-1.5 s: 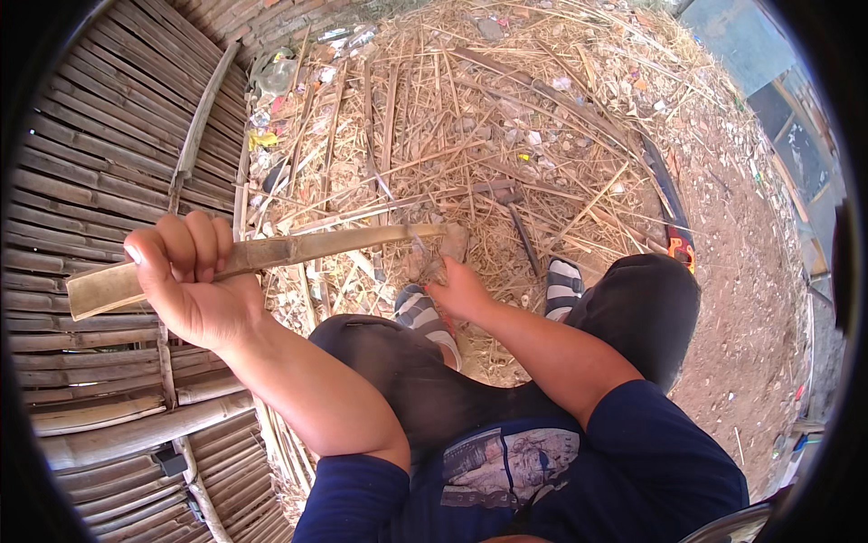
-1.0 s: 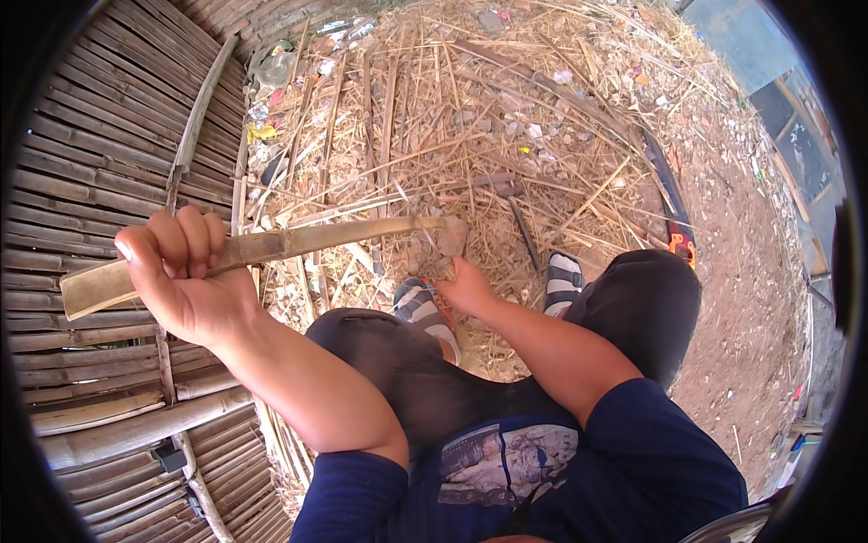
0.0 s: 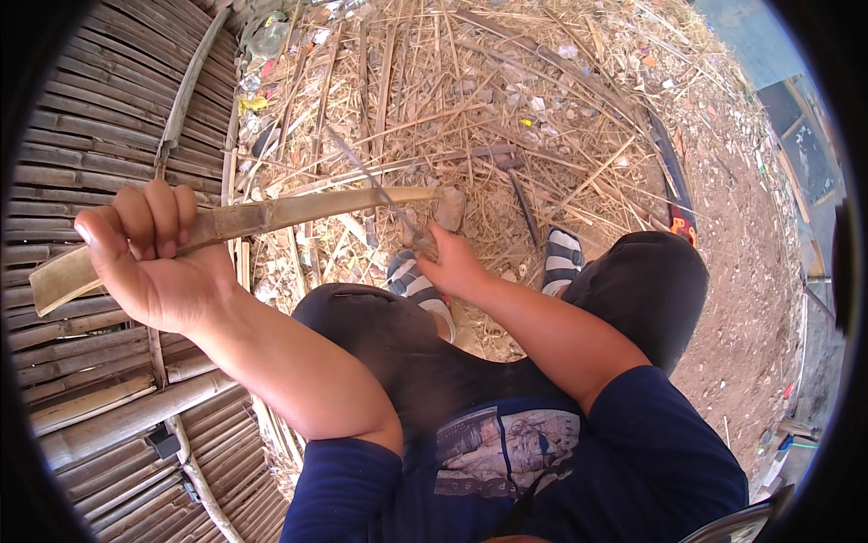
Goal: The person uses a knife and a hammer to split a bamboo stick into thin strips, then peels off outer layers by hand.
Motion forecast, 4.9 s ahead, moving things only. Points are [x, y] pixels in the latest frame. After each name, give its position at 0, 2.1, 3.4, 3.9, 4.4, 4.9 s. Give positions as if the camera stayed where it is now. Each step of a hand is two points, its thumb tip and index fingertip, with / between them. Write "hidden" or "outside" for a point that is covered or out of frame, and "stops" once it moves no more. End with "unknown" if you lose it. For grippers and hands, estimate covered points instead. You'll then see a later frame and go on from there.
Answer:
wide tapered bamboo strip: [260, 216] [248, 218] [249, 215] [248, 215] [244, 219] [212, 230]
machete with wooden handle: [382, 194] [375, 180] [413, 197] [403, 197] [367, 199] [400, 93]
left hand: [77, 224]/[130, 262] [86, 219]/[134, 254] [85, 211]/[130, 250] [80, 200]/[126, 249] [84, 199]/[127, 244] [108, 167]/[147, 205]
right hand: [417, 257]/[424, 235] [411, 265]/[419, 242] [432, 258]/[439, 239] [431, 265]/[435, 246] [410, 265]/[413, 241] [429, 201]/[437, 185]

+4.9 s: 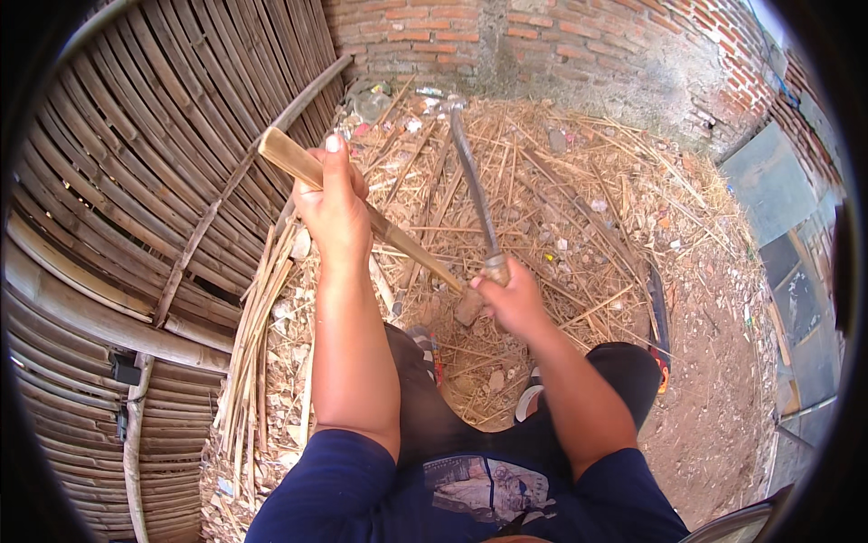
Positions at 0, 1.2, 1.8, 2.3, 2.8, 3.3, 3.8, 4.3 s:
wide tapered bamboo strip: [373, 220] [429, 166] [458, 239] [274, 303] [264, 337] [318, 291] [258, 307] [172, 352]
machete with wooden handle: [480, 204] [594, 234] [620, 255] [617, 251] [635, 261] [640, 226] [661, 235] [668, 240]
left hand: [332, 135]/[334, 177] [508, 188]/[499, 229] [548, 265]/[535, 282] [135, 357]/[191, 366] [119, 404]/[153, 405] [152, 330]/[205, 345] [139, 353]/[186, 375] [100, 438]/[136, 442]
right hand: [473, 281]/[480, 273] [609, 240]/[609, 244] [631, 254]/[630, 256] [625, 247]/[625, 251] [651, 258]/[652, 268] [616, 245]/[616, 247] [640, 247]/[640, 258] [648, 254]/[647, 261]

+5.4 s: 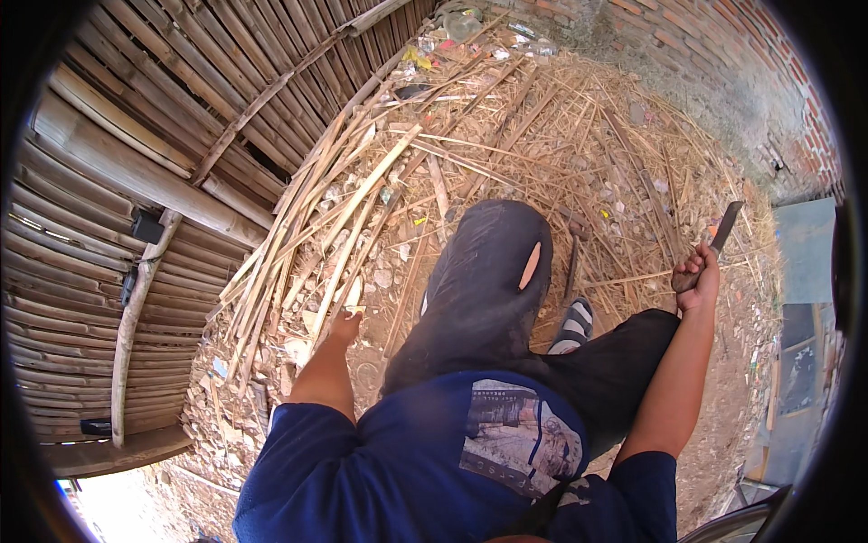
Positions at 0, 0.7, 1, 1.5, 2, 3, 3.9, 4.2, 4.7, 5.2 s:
wide tapered bamboo strip: [370, 183] [370, 183] [370, 183] [370, 183] [370, 183] [351, 169] [336, 170] stops
machete with wooden handle: [719, 240] [690, 242] [676, 249] [665, 256] [663, 254] [663, 255] [660, 254] [662, 254] [657, 250] [644, 240]
narrow greyish bamboo strip: [364, 254] [359, 260] [360, 260] [358, 264] [365, 260] [340, 236] [340, 236] [348, 234] [333, 252] [336, 248]
left hand: [362, 312]/[353, 317] [353, 326]/[331, 322] [349, 320]/[329, 315] [352, 325]/[334, 320] [352, 328]/[343, 326] [325, 307]/[319, 310] [326, 308]/[319, 309] [335, 300]/[327, 299] [314, 297]/[290, 294] [305, 298]/[280, 292]
right hand: [703, 241]/[700, 248] [688, 274]/[689, 285] [680, 283]/[682, 291] [671, 290]/[680, 285] [667, 290]/[675, 284] [666, 288]/[674, 282] [666, 286]/[674, 281] [669, 289]/[676, 282] [666, 285]/[674, 282] [657, 277]/[667, 268]

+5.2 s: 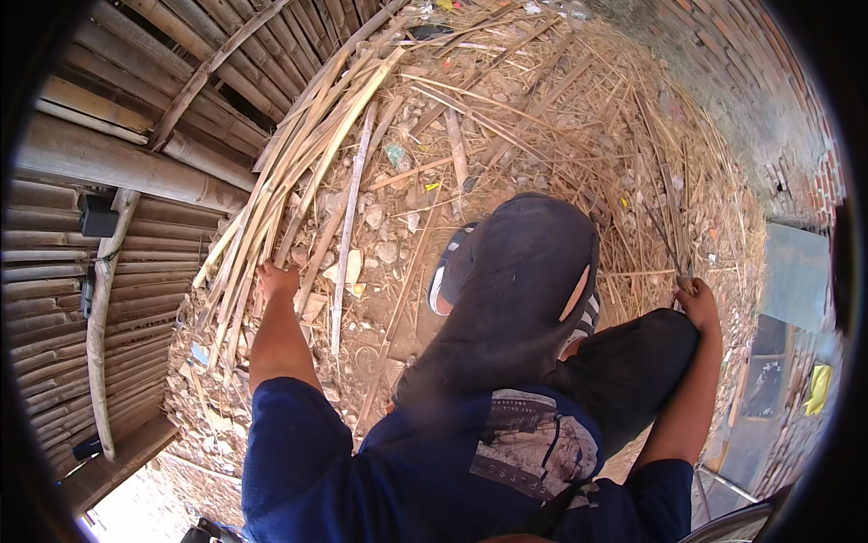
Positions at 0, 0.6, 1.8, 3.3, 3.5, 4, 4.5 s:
machete with wooden handle: [670, 251] [661, 240] [654, 235] [649, 231] [653, 231] [665, 243] [679, 263]
long tan bamboo strip: hidden hidden [292, 192] [297, 182] [291, 159] [404, 93] [624, 193]
left hand: [293, 267]/[264, 260] [295, 271]/[262, 260] [288, 277]/[273, 262] [243, 276]/[237, 269] [206, 247]/[191, 238] [180, 112]/[190, 93] unknown
right hand: [678, 292]/[685, 283] [670, 280]/[680, 272] [666, 276]/[676, 264] [660, 270]/[673, 255] [662, 273]/[674, 255] [668, 290]/[680, 274] [675, 301]/[694, 282]

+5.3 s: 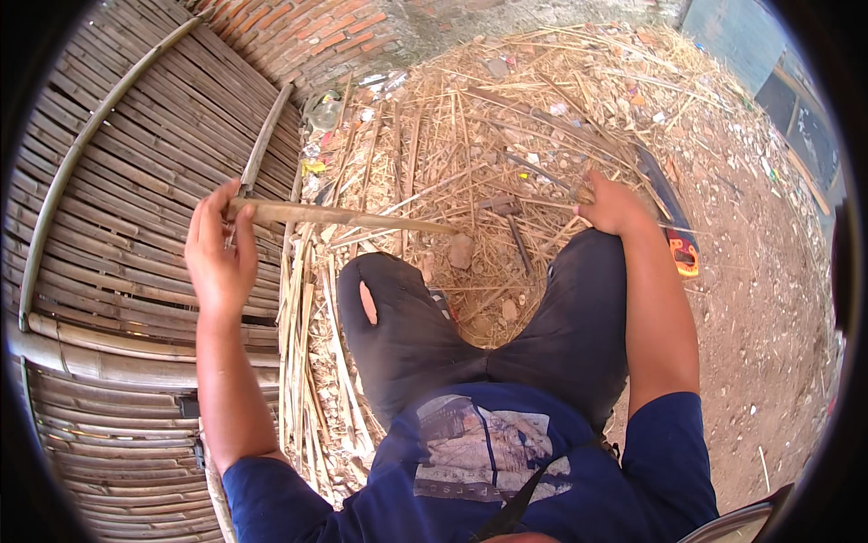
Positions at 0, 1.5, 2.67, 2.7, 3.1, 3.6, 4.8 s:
machete with wooden handle: [552, 176] [335, 144] [296, 185] [291, 190] [261, 211] [259, 211] [247, 218]
long tan bamboo strip: [339, 217] [353, 163] [319, 193] [314, 195] [312, 197] [312, 198] [322, 210]
left hand: [240, 208]/[235, 186] [362, 157]/[350, 175] [322, 236]/[347, 239] [319, 237]/[344, 241] [282, 273]/[304, 269] [290, 284]/[290, 279] [279, 291]/[281, 285]
right hand: [579, 210]/[592, 176] [387, 239]/[398, 164] [372, 205]/[387, 155] [376, 196]/[392, 150] [315, 222]/[314, 187] [311, 213]/[320, 198] [375, 221]/[369, 178]

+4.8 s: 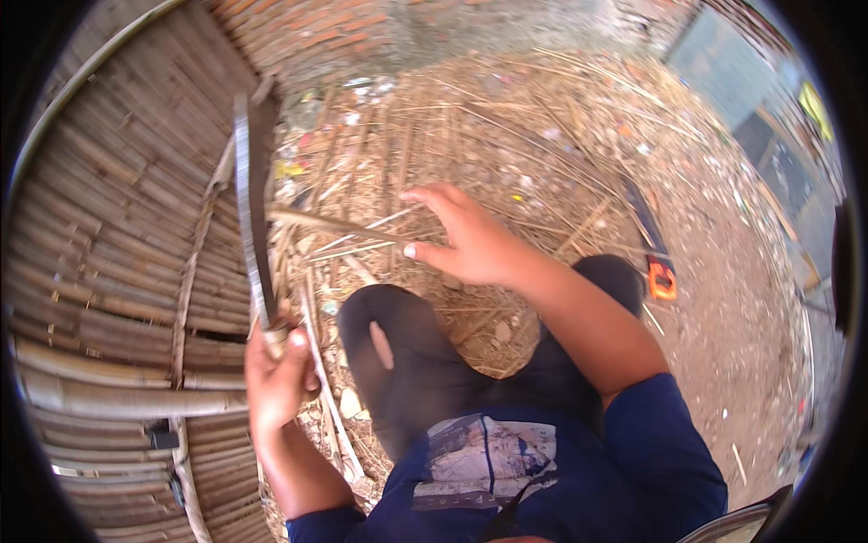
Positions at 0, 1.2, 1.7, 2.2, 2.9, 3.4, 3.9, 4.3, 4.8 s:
machete with wooden handle: [254, 231] [198, 226] [255, 197] [305, 184] [316, 188] [329, 179] [314, 182] [314, 184] [322, 188]
hammer with dark handle: hidden [507, 259] [566, 229] [471, 11] [379, 63] [420, 60] [369, 55] [339, 18] [357, 46]
long tan bamboo strip: [353, 229] [339, 211] [337, 199] [339, 218] [346, 222] [354, 213] [344, 220] [342, 223] [347, 217]
left hand: [300, 328]/[293, 317] [251, 309]/[246, 313] [302, 285]/[289, 289] [345, 275]/[333, 279] [362, 280]/[345, 279] [370, 274]/[359, 274] [364, 276]/[354, 276] [366, 278]/[352, 279] [373, 275]/[360, 273]
right hand: [414, 247]/[409, 196] [518, 296]/[514, 288] [576, 249]/[582, 235] [588, 122]/[562, 56] [485, 150]/[463, 106] [476, 137]/[465, 102] [461, 134]/[449, 96] [458, 127]/[441, 67] [464, 145]/[446, 93]

